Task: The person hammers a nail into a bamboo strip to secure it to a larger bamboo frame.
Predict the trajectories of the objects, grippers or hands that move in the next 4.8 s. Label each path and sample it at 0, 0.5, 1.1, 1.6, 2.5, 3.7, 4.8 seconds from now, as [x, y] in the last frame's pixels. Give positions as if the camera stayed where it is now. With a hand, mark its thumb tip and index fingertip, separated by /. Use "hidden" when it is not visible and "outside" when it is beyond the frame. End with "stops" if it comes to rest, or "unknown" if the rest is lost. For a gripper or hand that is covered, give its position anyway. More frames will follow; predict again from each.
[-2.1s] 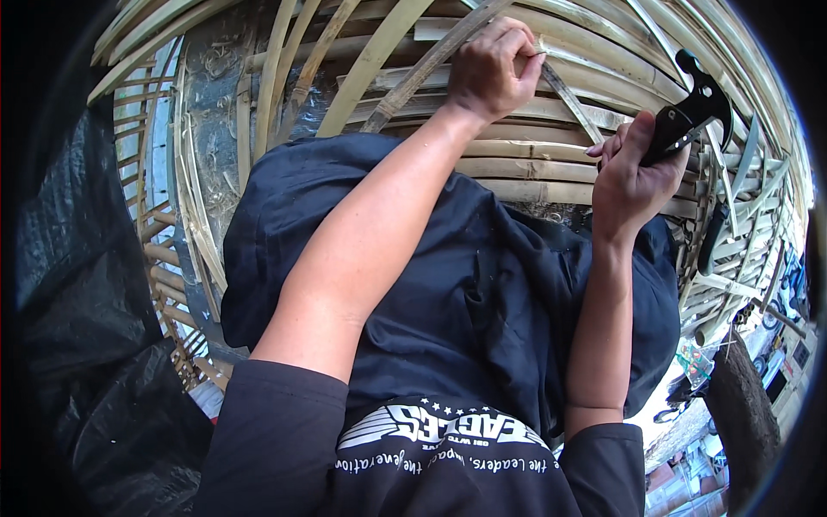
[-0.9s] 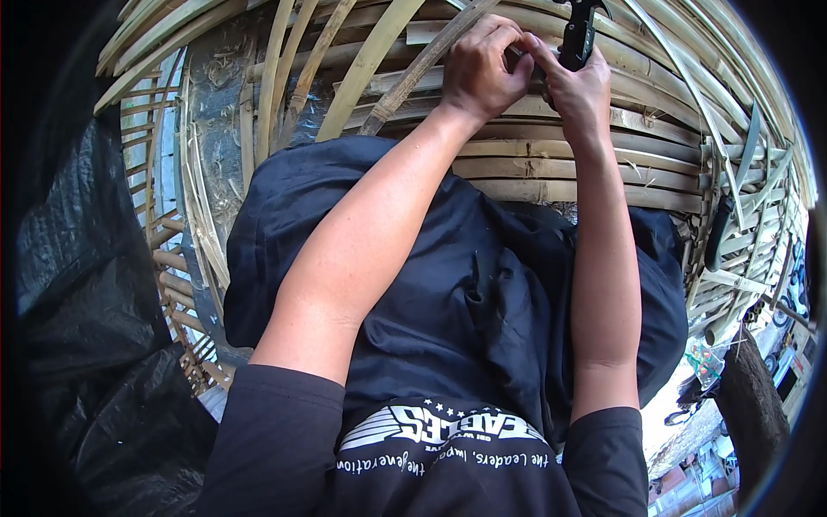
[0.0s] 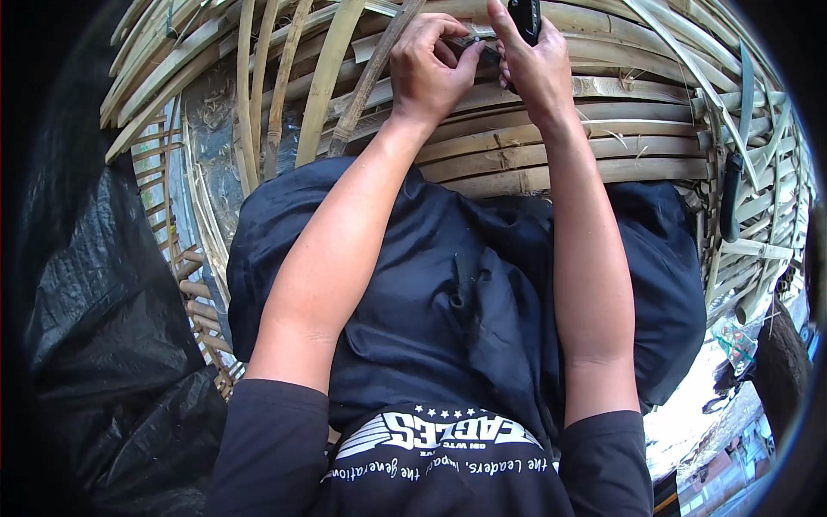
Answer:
black multi-tool claw hammer: [523, 18] [528, 16] [528, 20] [529, 25] [530, 32] stops
small metal nail: [477, 37] [477, 35] [452, 23] [467, 30] [468, 32] hidden [473, 34]
left hand: [479, 47]/[466, 33] [480, 41]/[469, 36] [457, 34]/[456, 31] [466, 34]/[456, 31] [465, 30]/[461, 30] [465, 31]/[461, 30] [473, 34]/[466, 29]

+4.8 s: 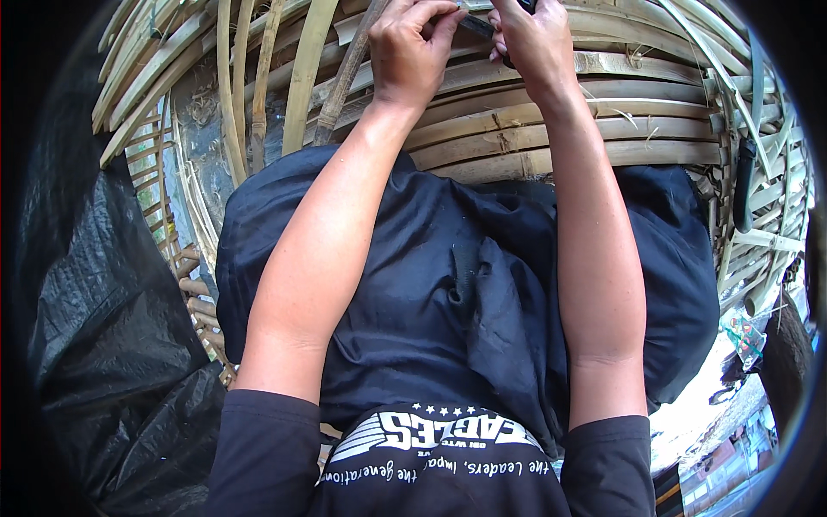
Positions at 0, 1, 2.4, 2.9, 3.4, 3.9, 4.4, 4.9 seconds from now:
black multi-tool claw hammer: [526, 5] outside outside outside [505, 44] [505, 49] [526, 41] [526, 43]
small metal nail: [463, 9] hidden hidden [471, 17] [475, 21] [476, 17] [478, 13] [478, 10]
left hand: [463, 9]/[455, 4] [429, 29]/[425, 12] [464, 15]/[456, 7] [473, 20]/[460, 24] [468, 22]/[461, 23] [471, 19]/[463, 20] stops
right hand: outside outside/[491, 6] outside/[486, 8] [494, 2]/[533, 20] [492, 68]/[518, 57] [495, 79]/[519, 62] [495, 70]/[522, 54] [493, 76]/[524, 54]

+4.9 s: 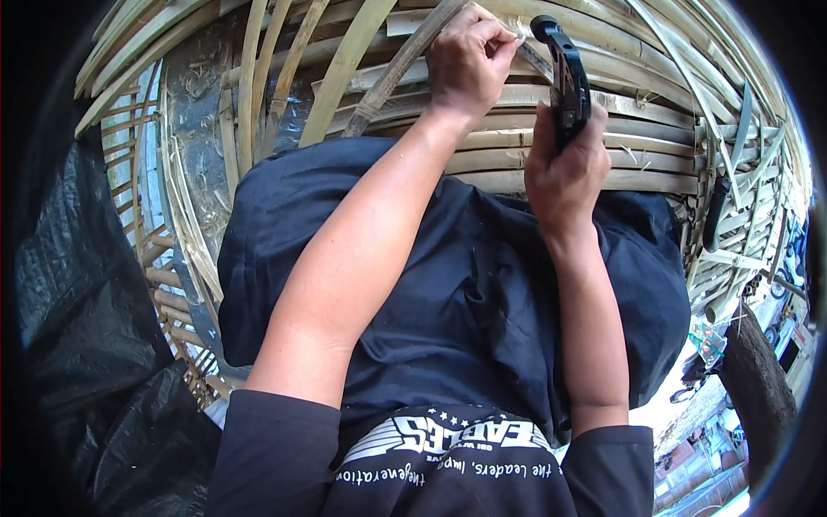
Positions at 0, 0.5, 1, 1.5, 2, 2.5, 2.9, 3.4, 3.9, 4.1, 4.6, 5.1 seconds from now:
black multi-tool claw hammer: [570, 85] [584, 86] [586, 86] [572, 84] [559, 88] [549, 91] [595, 91] [576, 83] [558, 90] [589, 89] [589, 83] [593, 89]
right hand: [535, 108]/[565, 94] [543, 105]/[572, 91] [543, 104]/[571, 93] [537, 103]/[562, 98] [532, 104]/[558, 97] [534, 107]/[556, 101] [552, 104]/[579, 102] [545, 104]/[569, 99] [535, 109]/[560, 100] [552, 105]/[578, 98] [554, 101]/[579, 99] [546, 107]/[576, 100]

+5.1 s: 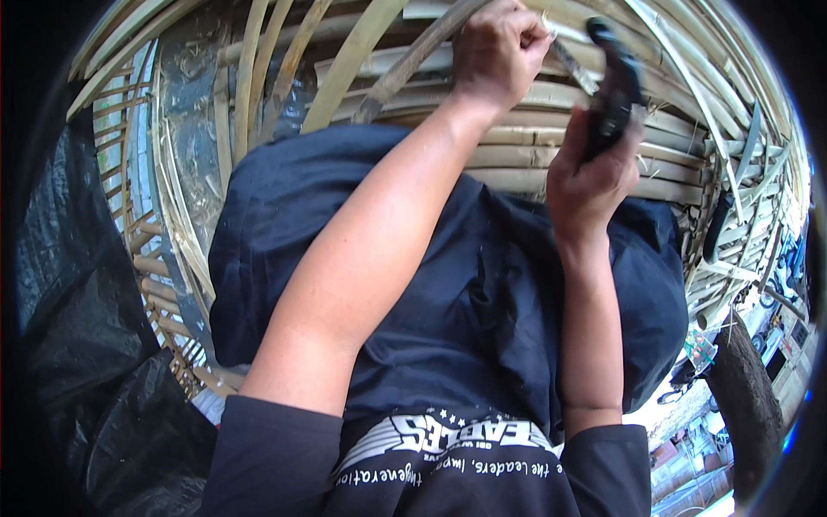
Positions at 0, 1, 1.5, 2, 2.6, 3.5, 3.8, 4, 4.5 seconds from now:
black multi-tool claw hammer: [615, 90] [595, 37] [598, 36] [598, 37] [598, 38] [619, 60] [623, 94] [607, 90] [593, 89]
right hand: [566, 103]/[597, 99] [541, 30]/[573, 65] [547, 28]/[569, 57] [552, 28]/[573, 61] [550, 27]/[574, 61] [579, 47]/[589, 79] [586, 86]/[590, 105] [569, 84]/[577, 104] [553, 87]/[564, 101]

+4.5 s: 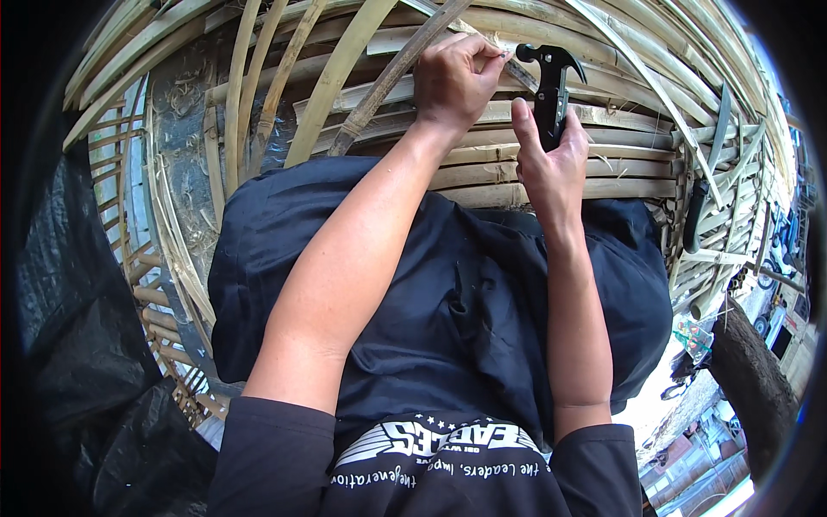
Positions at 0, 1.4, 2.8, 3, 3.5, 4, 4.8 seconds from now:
black multi-tool claw hammer: [552, 101] [546, 97] [528, 101] [536, 99] [531, 98] [530, 99] [558, 103]
right hand: [512, 105]/[526, 116] [508, 107]/[535, 109] [510, 123]/[533, 110] [514, 119]/[539, 107] [512, 117]/[535, 108] [508, 121]/[533, 108] [523, 118]/[547, 113]

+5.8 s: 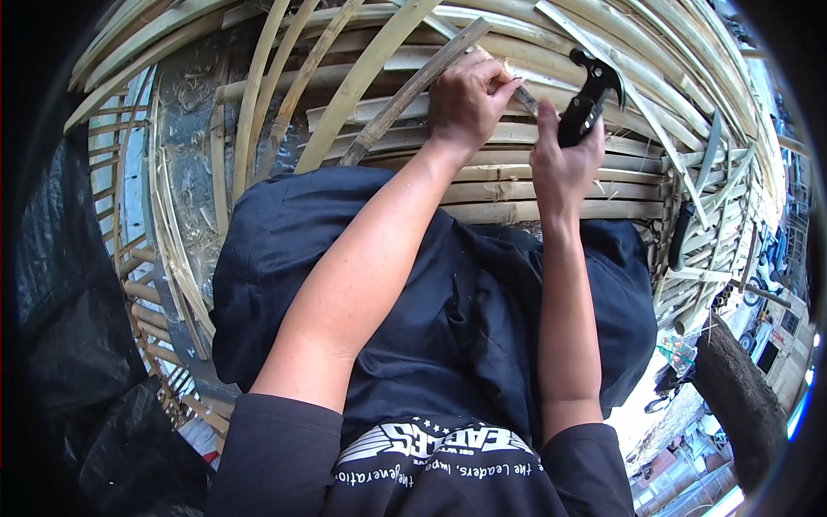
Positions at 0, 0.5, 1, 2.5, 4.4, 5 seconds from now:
black multi-tool claw hammer: [585, 103] [558, 77] [547, 77] [554, 75] [569, 77] [534, 119]
right hand: [542, 102]/[558, 116] [512, 77]/[537, 95] [501, 81]/[532, 97] [506, 77]/[535, 93] [526, 73]/[547, 97] [528, 145]/[547, 127]

